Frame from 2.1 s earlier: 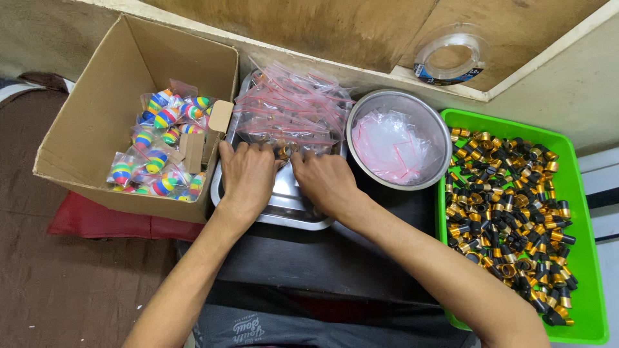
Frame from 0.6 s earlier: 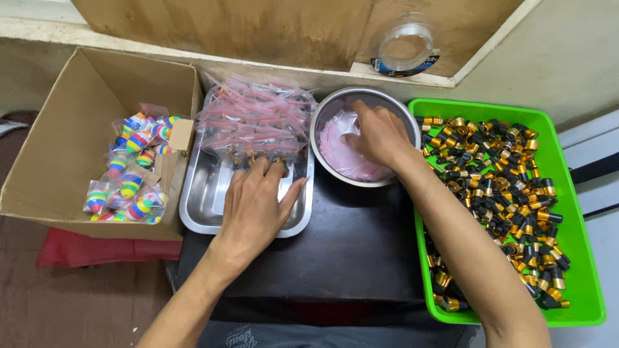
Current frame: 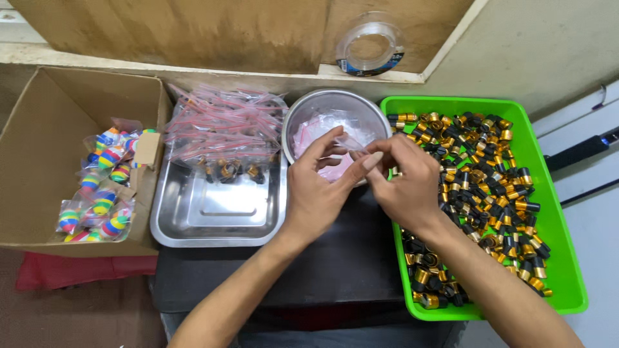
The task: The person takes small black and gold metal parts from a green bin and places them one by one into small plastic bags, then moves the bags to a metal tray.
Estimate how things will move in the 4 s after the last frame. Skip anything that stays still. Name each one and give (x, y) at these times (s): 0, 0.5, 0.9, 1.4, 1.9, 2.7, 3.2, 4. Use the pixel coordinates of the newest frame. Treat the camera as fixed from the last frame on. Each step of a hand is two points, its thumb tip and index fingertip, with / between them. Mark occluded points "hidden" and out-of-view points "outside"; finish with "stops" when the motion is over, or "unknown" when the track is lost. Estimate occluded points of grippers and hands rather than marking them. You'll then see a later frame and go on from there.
small clear zip bag: (352, 149) (370, 150) (380, 166) (384, 166) (381, 179) (376, 172) (376, 174) (383, 177)
left hand: (371, 167)/(342, 134) (383, 157)/(369, 128) (388, 176)/(383, 147) (386, 180)/(385, 156) (390, 185)/(382, 157) (385, 181)/(376, 154) (388, 184)/(376, 162) (391, 187)/(384, 165)
right hand: (365, 156)/(363, 156) (400, 172)/(399, 148) (374, 176)/(376, 170) (380, 178)/(377, 191) (421, 157)/(410, 153) (439, 158)/(435, 150) (431, 161)/(430, 155) (417, 161)/(420, 152)

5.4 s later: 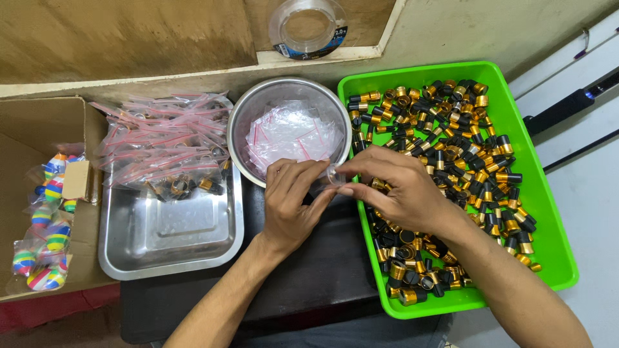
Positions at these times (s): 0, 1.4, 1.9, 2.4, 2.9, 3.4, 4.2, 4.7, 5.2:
small clear zip bag: (330, 180) (332, 184) (334, 186) (338, 193) (336, 195) (327, 192) hidden hidden hidden
black and gold metal part: (337, 177) (333, 190) (334, 193) (337, 198) (336, 202) (327, 194) hidden hidden hidden
left hand: (341, 188)/(330, 164) (330, 182)/(332, 179) (331, 181)/(335, 182) (334, 186)/(341, 186) (329, 183)/(335, 186) (315, 189)/(308, 177) (367, 264)/(369, 241) (367, 255)/(367, 240) (373, 253)/(372, 244)
right hand: (341, 190)/(336, 176) (351, 185)/(346, 169) (351, 186)/(348, 170) (339, 189)/(337, 191) (346, 188)/(350, 193) (329, 184)/(323, 182) (136, 201)/(135, 198) (133, 192)/(128, 184) (131, 212)/(132, 210)

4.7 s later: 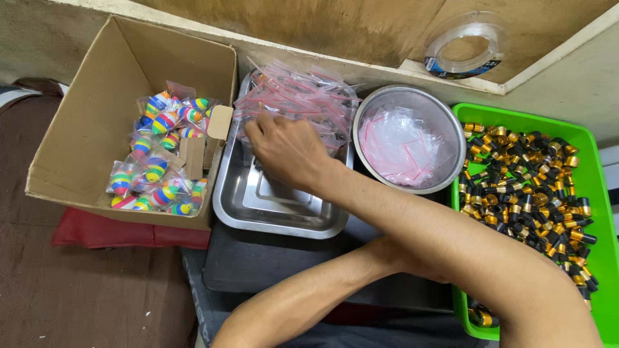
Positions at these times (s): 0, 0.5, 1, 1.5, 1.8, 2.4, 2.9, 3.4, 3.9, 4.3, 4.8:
small clear zip bag: hidden hidden hidden hidden (406, 131) (465, 187) (473, 189) (476, 192) (481, 188) (480, 196) (488, 195)
left hand: (454, 270)/(454, 257) (453, 271)/(452, 262) (483, 269)/(465, 263) (493, 263)/(455, 264) (486, 242)/(470, 236) (472, 187)/(467, 179) (467, 186)/(465, 194) (477, 188)/(473, 198) (473, 182)/(471, 177) (486, 216)/(491, 186) (480, 209)/(495, 184)
right hand: (262, 149)/(261, 141) (251, 167)/(252, 166) (355, 133)/(365, 130) (377, 154)/(378, 130) (403, 129)/(406, 125) (473, 190)/(461, 180) (484, 180)/(474, 203) (483, 189)/(473, 194) (487, 202)/(491, 195) (491, 203)/(486, 198) (496, 207)/(488, 205)

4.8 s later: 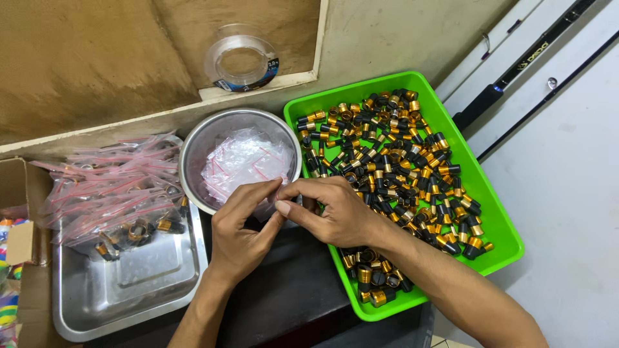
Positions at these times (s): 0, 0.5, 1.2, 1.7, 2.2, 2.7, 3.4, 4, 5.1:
small clear zip bag: (277, 196) (275, 192) (279, 192) (280, 191) (274, 187) (274, 189) (279, 198) (277, 207) (273, 212)
black and gold metal part: hidden hidden (420, 193) (306, 179) (272, 188) (271, 193) (279, 203) (278, 212) (275, 220)
left hand: (287, 208)/(281, 182) (284, 204)/(272, 179) (287, 204)/(275, 178) (286, 204)/(271, 178) (277, 199)/(264, 175) (281, 204)/(266, 180) (275, 199)/(276, 194) (273, 200)/(275, 198) (264, 202)/(268, 197)
right hand: (280, 208)/(274, 208) (360, 163)/(347, 160) (422, 201)/(422, 189) (311, 188)/(303, 177) (283, 184)/(275, 175) (284, 191)/(278, 189) (290, 199)/(284, 181) (285, 203)/(279, 195) (285, 199)/(288, 203)

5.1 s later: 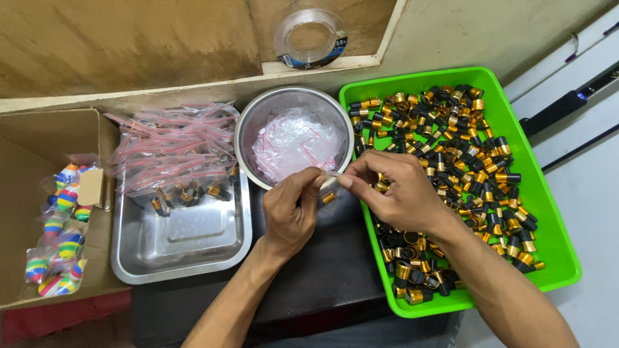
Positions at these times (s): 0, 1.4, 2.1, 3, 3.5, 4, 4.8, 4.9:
small clear zip bag: (328, 191) (198, 201) (196, 194) (210, 192) stops
black and gold metal part: (327, 199) (202, 205) hidden (209, 196) stops
small clear zip bag: hidden hidden hidden hidden hidden (301, 145) (349, 194) (351, 196)
left hand: (322, 180)/(326, 175) (360, 234)/(355, 237) (361, 237)/(349, 240) (370, 243)/(348, 247) (372, 245)/(347, 248) (361, 231)/(349, 225) (359, 208)/(348, 183) (359, 206)/(351, 184)
right hand: (343, 180)/(345, 185) (198, 200)/(189, 197) (201, 217)/(199, 216) (267, 171)/(260, 164) (302, 178)/(282, 169) (305, 152)/(293, 147) (351, 191)/(343, 190) (356, 191)/(346, 187)

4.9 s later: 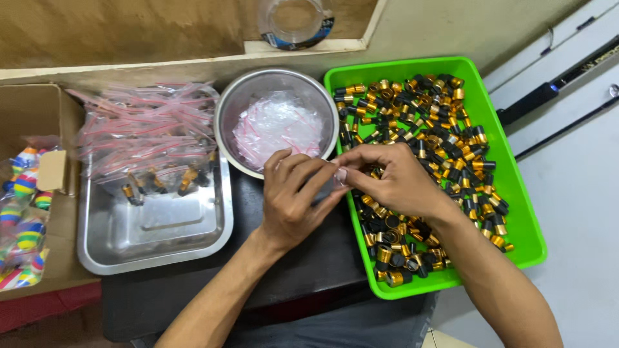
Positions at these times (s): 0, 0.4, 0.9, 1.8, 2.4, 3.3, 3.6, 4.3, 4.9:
small clear zip bag: (338, 179) (335, 181) (337, 180) (323, 171) (314, 166) (322, 170) (324, 173) (322, 179) (316, 190)
black and gold metal part: hidden hidden hidden (410, 152) (316, 161) (321, 174) (321, 179) (320, 186) (314, 193)
left hand: (345, 189)/(337, 166) (352, 186)/(334, 167) (348, 185)/(337, 163) (337, 178)/(320, 156) (331, 178)/(311, 150) (314, 166)/(320, 165) (320, 169)/(322, 167) (319, 170)/(320, 171) (314, 173)/(318, 168)
right hand: (342, 174)/(332, 170) (444, 168)/(433, 157) (451, 183)/(453, 166) (424, 161)/(415, 154) (327, 166)/(323, 154) (337, 175)/(333, 164) (336, 175)/(334, 160) (327, 175)/(326, 175) (328, 179)/(322, 175)

